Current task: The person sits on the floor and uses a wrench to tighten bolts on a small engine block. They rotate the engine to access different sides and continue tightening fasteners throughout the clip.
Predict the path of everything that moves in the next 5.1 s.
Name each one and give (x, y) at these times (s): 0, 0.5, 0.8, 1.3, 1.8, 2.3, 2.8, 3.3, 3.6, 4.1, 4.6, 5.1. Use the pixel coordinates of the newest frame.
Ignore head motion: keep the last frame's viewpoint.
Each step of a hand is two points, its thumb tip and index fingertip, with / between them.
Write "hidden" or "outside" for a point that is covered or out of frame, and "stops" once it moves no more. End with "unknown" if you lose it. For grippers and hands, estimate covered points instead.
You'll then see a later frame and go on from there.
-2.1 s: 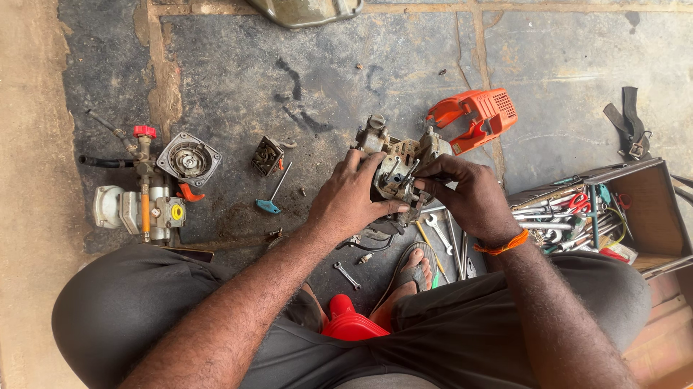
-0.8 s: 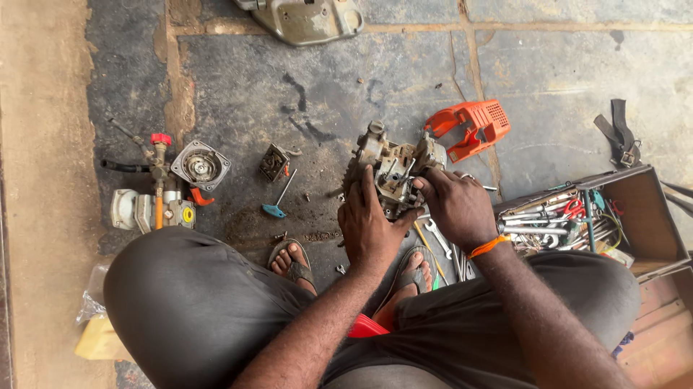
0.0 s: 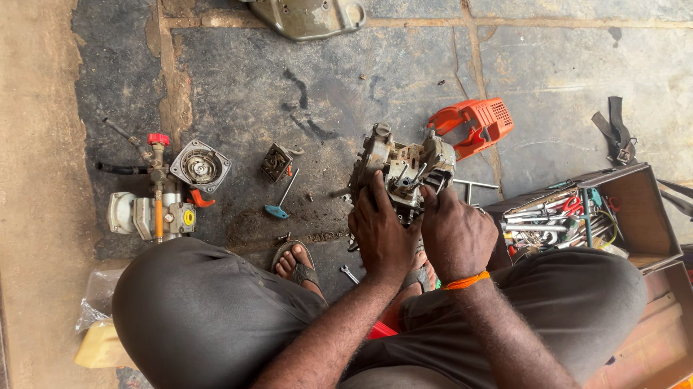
small metal engine block: (403, 173) (406, 176) (403, 172) (398, 173) (405, 177) (409, 184) (424, 176) (418, 191) (410, 191) (404, 192) stops
small L-shaped metal wrench: (433, 185) (427, 187) (446, 173) (482, 147) (475, 142) (474, 151) (504, 154) (474, 188) (467, 181) (463, 177) (437, 211) (444, 180)
left hand: (428, 216)/(374, 174) (427, 216)/(374, 171) (422, 217)/(369, 170) (417, 219)/(361, 171) (416, 218)/(363, 169) (414, 218)/(374, 173) (412, 211)/(391, 154) (395, 226)/(389, 156) (395, 220)/(366, 161) (380, 187)/(328, 180) (397, 155)/(359, 130) (399, 157)/(357, 133)
right hand: (426, 191)/(443, 217) (423, 202)/(435, 206) (422, 201)/(429, 199) (474, 145)/(475, 151) (474, 116)/(453, 123) (472, 142)/(452, 143) (503, 145)/(483, 148) (472, 181)/(458, 190) (466, 172)/(454, 180) (460, 166)/(444, 178) (436, 209)/(422, 211) (454, 185)/(445, 182)

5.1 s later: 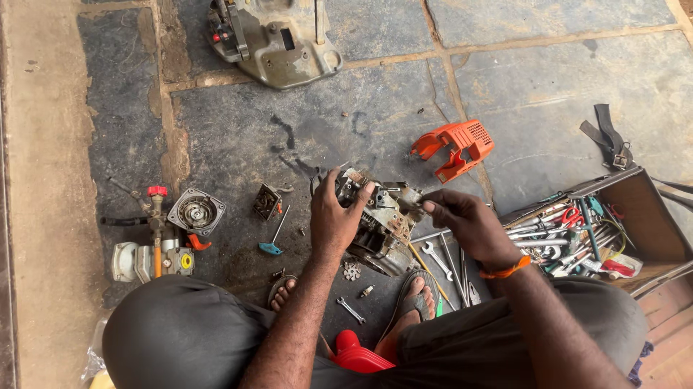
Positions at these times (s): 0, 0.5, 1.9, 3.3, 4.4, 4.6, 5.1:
small L-shaped metal wrench: (417, 204) (398, 192) stops
right hand: (425, 208)/(419, 206) (411, 194)/(407, 188) (397, 196)/(390, 192) (405, 194)/(399, 190) (400, 193)/(394, 188) (405, 195)/(397, 188) (400, 201)/(405, 194)

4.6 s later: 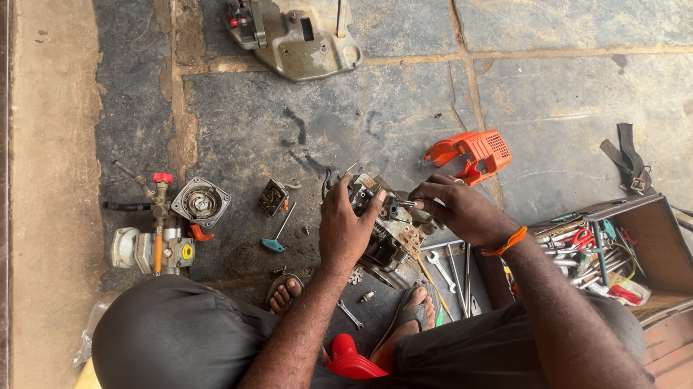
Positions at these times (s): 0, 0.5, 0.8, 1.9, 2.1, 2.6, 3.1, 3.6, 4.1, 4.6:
small L-shaped metal wrench: (408, 203) (408, 202) (408, 201) (410, 205) (410, 201) (409, 199) (409, 203) (406, 202) (408, 198) (443, 184)
left hand: (382, 197)/(347, 177) (380, 195)/(342, 167) (398, 241)/(378, 176) (397, 239)/(379, 188) (397, 239)/(379, 185) (395, 223)/(394, 182) (393, 225)/(397, 193) (390, 224)/(396, 194) (395, 220)/(400, 187) (399, 223)/(400, 183)
right hand: (419, 207)/(411, 199) (413, 213)/(419, 206) (408, 212)/(419, 207) (411, 213)/(422, 219) (407, 209)/(420, 212) (413, 215)/(417, 208) (408, 215)/(410, 202) (408, 216)/(409, 205) (410, 212)/(413, 204) (439, 181)/(433, 177)

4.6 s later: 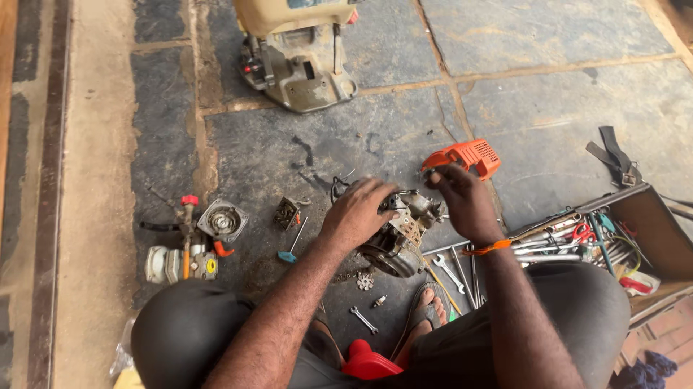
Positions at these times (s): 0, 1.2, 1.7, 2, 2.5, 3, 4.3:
left hand: (400, 218)/(397, 183) (172, 293)/(189, 262) (87, 368)/(128, 323) (194, 276)/(221, 250) (141, 295)/(193, 274) (313, 216)/(306, 203) (353, 191)/(343, 188)

